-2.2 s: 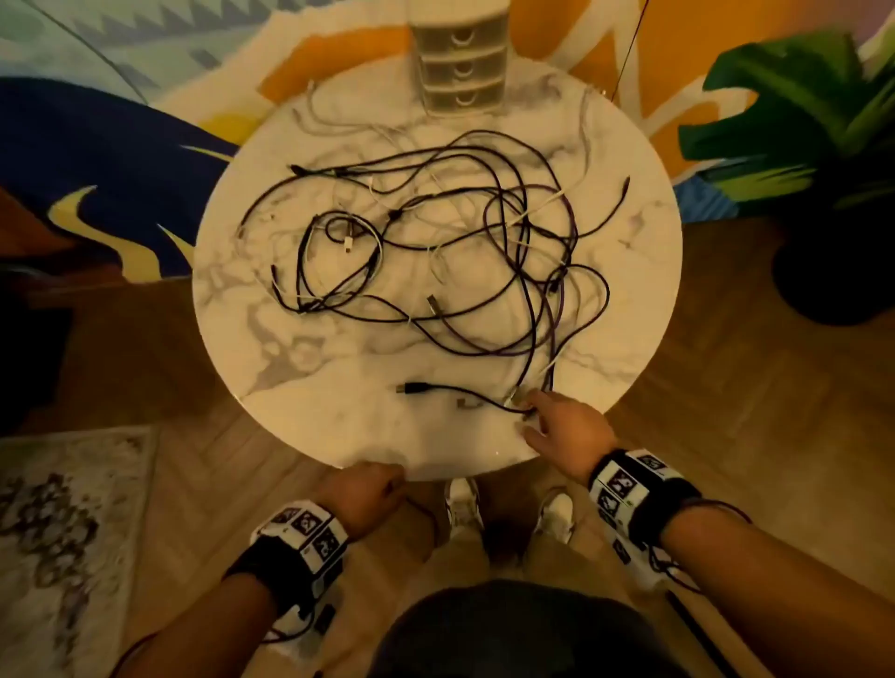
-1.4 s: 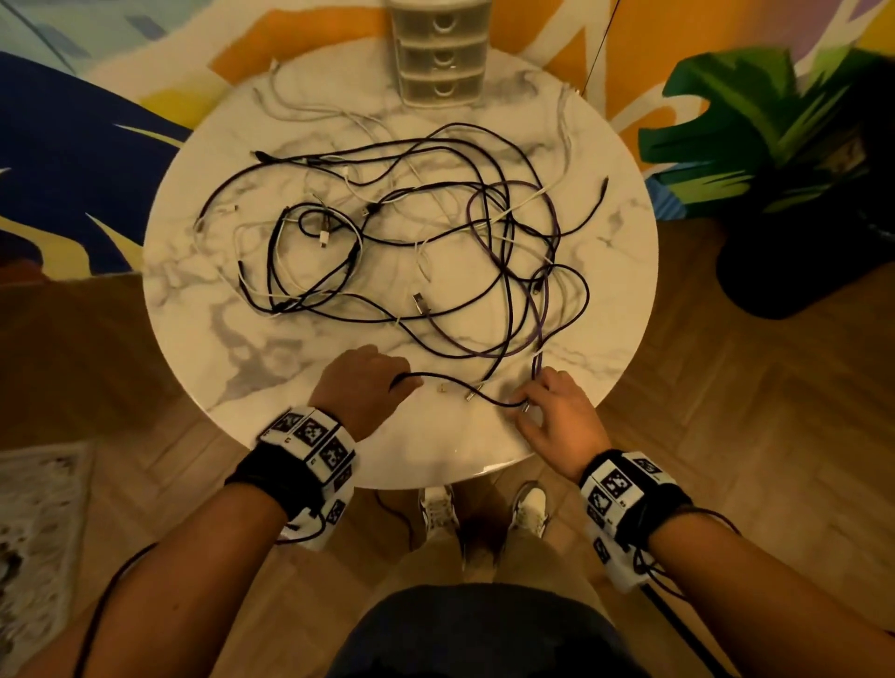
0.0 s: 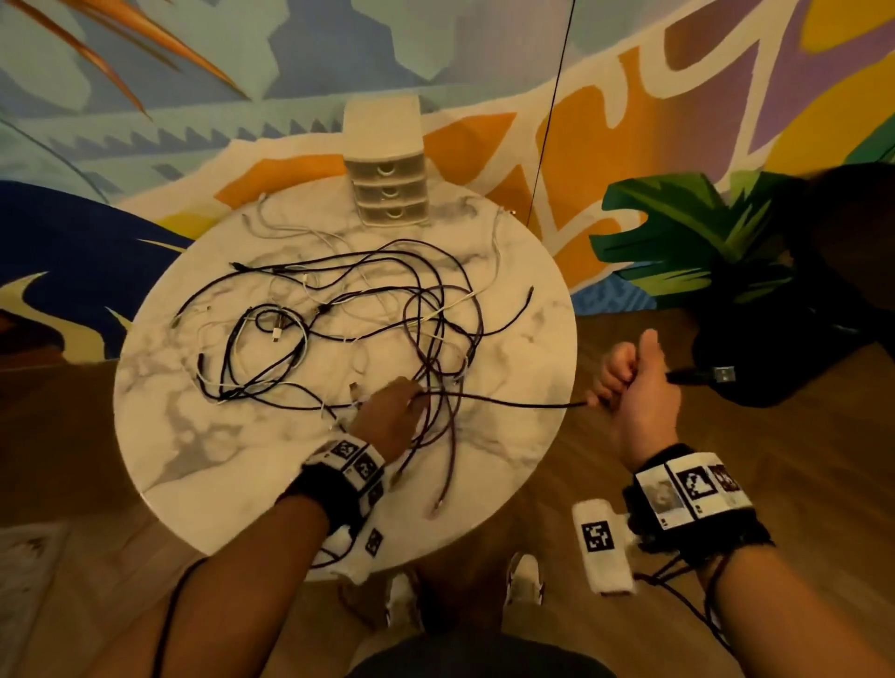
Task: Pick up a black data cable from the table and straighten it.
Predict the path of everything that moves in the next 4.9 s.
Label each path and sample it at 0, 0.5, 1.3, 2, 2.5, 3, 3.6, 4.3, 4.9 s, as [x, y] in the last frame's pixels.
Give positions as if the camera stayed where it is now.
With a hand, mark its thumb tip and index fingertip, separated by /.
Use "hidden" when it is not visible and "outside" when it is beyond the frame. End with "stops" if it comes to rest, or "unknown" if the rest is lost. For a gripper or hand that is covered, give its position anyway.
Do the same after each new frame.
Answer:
black data cable: [496, 403] [519, 387] [530, 327] [500, 397] [462, 361] [464, 381] [485, 338] [500, 359] [508, 305]
left hand: [423, 395]/[421, 394] [551, 419]/[554, 393] [501, 393]/[494, 353] [481, 393]/[473, 394] [403, 378]/[401, 376] [449, 391]/[453, 381] [384, 369]/[384, 358] [334, 345]/[342, 340] [342, 330]/[344, 317]
right hand: [647, 329]/[623, 377] [566, 375]/[544, 388] [595, 302]/[552, 323] [518, 372]/[510, 420] [525, 325]/[509, 377] [475, 356]/[469, 405] [533, 317]/[511, 352] [542, 325]/[528, 337] [568, 266]/[556, 280]

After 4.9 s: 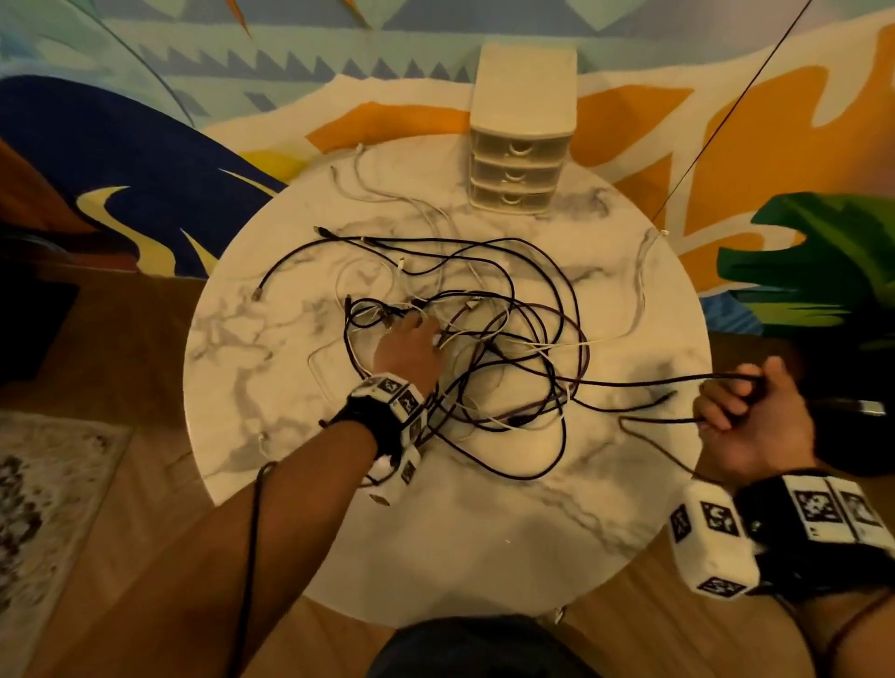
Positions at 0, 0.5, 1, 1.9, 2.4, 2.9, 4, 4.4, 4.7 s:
black data cable: [664, 380] [651, 402] [812, 554] outside outside outside outside [820, 545] [789, 572]
black data cable: [562, 391] [562, 391] [562, 391] [562, 391] [562, 391] [562, 391] [562, 391] [613, 412] [587, 416]
left hand: [437, 346]/[439, 327] [497, 375]/[487, 366] [655, 617]/[631, 598] outside outside outside outside [691, 436]/[680, 413] [628, 426]/[619, 409]
right hand: [771, 355]/[751, 373] [737, 391]/[701, 403] outside/[894, 475] outside/[863, 555] [876, 557]/[866, 535] [868, 519]/[835, 532] outside [801, 467]/[822, 521] [768, 486]/[778, 534]

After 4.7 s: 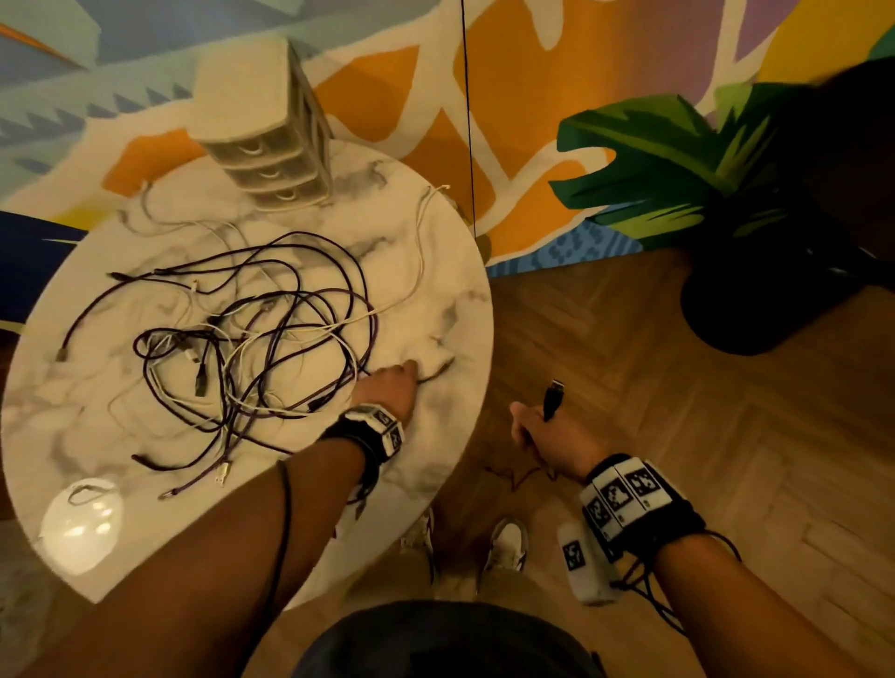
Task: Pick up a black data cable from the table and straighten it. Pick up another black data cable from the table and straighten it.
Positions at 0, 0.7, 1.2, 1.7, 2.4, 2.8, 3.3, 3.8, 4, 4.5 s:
black data cable: [531, 470] [420, 408] [415, 474] [417, 421] [486, 415] [461, 355] [355, 363] [395, 330] [430, 355] [369, 343]
black data cable: [392, 380] [325, 411] [322, 430] [316, 426] [338, 396] [356, 344] [314, 364] [293, 349] [331, 362] [286, 354]
left hand: [410, 380]/[411, 366] [382, 419]/[395, 406] [361, 437]/[373, 419] [346, 424]/[365, 386] [320, 376]/[321, 340] [314, 347]/[324, 339] [330, 360]/[339, 357] [296, 354]/[298, 337] [297, 355]/[304, 350] [305, 365]/[308, 335]
right hand: [513, 399]/[518, 439] [398, 387]/[385, 430] [399, 423]/[377, 429] [401, 415]/[392, 442] [466, 380]/[476, 425] [462, 368]/[467, 346] [336, 367]/[342, 367] [383, 336]/[393, 362] [416, 359]/[420, 370] [358, 344]/[363, 372]

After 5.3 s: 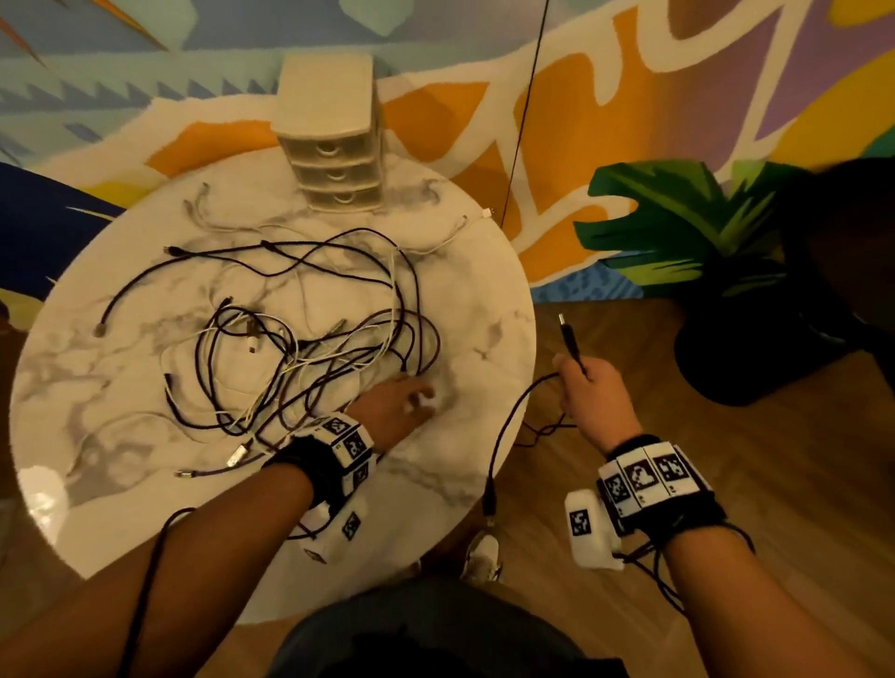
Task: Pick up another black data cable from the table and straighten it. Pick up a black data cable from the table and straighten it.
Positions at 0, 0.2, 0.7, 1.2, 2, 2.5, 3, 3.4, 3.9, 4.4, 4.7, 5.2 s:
black data cable: [552, 426] [568, 442] [568, 445] [639, 418] [606, 450] [573, 448] [543, 446] [485, 455] [440, 471] [397, 456] [353, 455] [360, 458]
black data cable: [531, 387] [557, 380] [588, 428] [616, 444] [605, 422] [568, 422] [533, 423] [484, 445] [436, 464] [392, 454] [346, 453] [353, 457]
dark reddish braided data cable: [385, 356] [385, 356] [385, 356] [385, 356] [385, 356] [385, 356] [385, 356] [385, 356] [360, 417] [375, 454] [386, 447] [378, 420]
left hand: [432, 406]/[432, 395] [534, 424]/[531, 415] [627, 375]/[633, 375] [640, 373]/[628, 383] [649, 404]/[634, 397] [646, 470]/[637, 442] [532, 401]/[518, 393] [356, 483]/[353, 472] [263, 497]/[259, 471] [311, 514]/[299, 518] [299, 463]/[306, 484] [295, 435]/[304, 433]
right hand: [557, 357]/[569, 388] [577, 361]/[578, 398] [556, 445]/[552, 482] [626, 417]/[620, 432] [571, 426]/[571, 433] unknown

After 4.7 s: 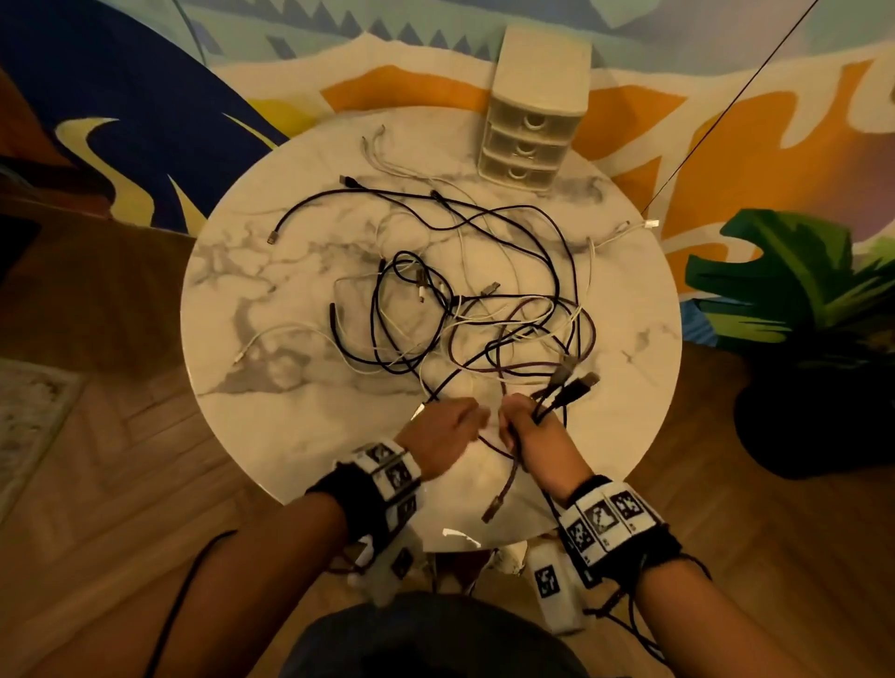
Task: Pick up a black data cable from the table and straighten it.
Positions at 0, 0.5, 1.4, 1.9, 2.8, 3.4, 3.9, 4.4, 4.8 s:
black data cable: [545, 417] [541, 421] [527, 421] [566, 408] [602, 298] [628, 355] [603, 408] [590, 392] [588, 356]
black data cable: [538, 412] [534, 418] [525, 417] [564, 404] [600, 298] [624, 353] [596, 407] [580, 388] [585, 352]
dark reddish braided data cable: [506, 419] [503, 393] [486, 414] [488, 355] [499, 228] [523, 284] [534, 424] [534, 363] [541, 367]
left hand: [485, 410]/[483, 432] [494, 382]/[500, 384] [503, 363]/[501, 385] [480, 360]/[478, 367] [480, 190]/[481, 203] [516, 255]/[516, 273] [552, 355]/[564, 387] [564, 334]/[567, 352] [549, 354]/[538, 358]
right hand: [507, 394]/[505, 430] [515, 385]/[490, 405] [501, 360]/[483, 386] [548, 339]/[521, 350] [570, 299]/[563, 303] [600, 341]/[586, 376] [573, 321]/[570, 344] [566, 383]/[556, 416] [564, 330]/[551, 345]

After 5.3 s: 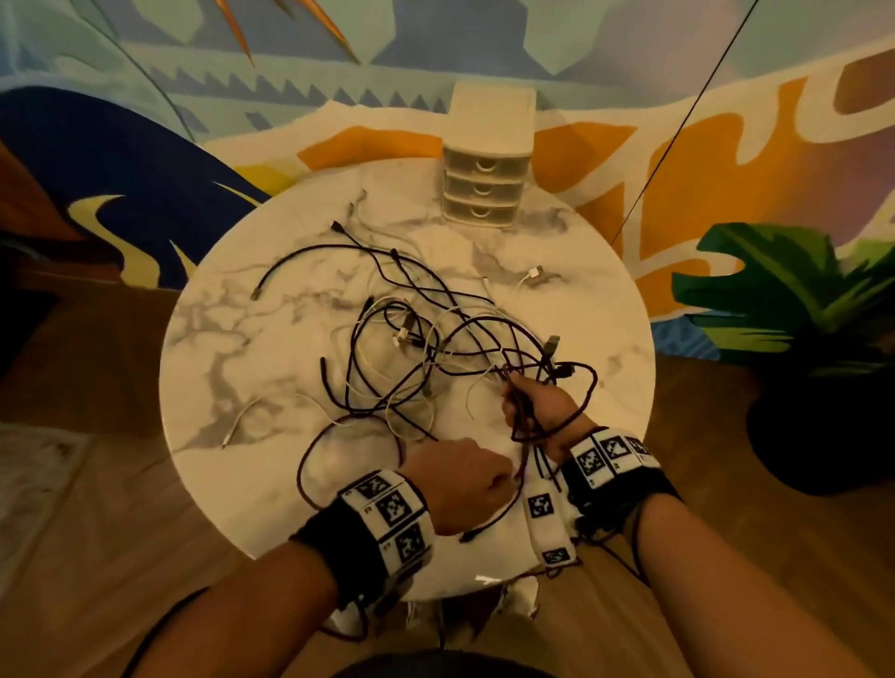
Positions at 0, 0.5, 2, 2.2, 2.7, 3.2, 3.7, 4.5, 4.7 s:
black data cable: [538, 412] [590, 501] [709, 582] [747, 545] [776, 563] [820, 578] [857, 566] [892, 499] outside
black data cable: [536, 408] [587, 498] [708, 578] [743, 544] [772, 562] [810, 580] [850, 563] [892, 499] outside
dark reddish braided data cable: [522, 461] [559, 512] [623, 608] [647, 560] [711, 589] [770, 578] [808, 601] [843, 566] [831, 629]
left hand: [518, 475]/[501, 480] [539, 446]/[528, 432] [537, 385]/[517, 393] [548, 374]/[542, 380] [748, 422]/[747, 461] [818, 508]/[824, 543] [894, 455]/outside outside outside
right hand: [514, 370]/[503, 393] [565, 430]/[564, 458] [689, 468]/[670, 508] [777, 426]/[750, 455] [776, 442]/[756, 483] [868, 450]/[812, 458] [826, 475]/[819, 498] [811, 477]/[832, 497] [814, 521]/[846, 563]

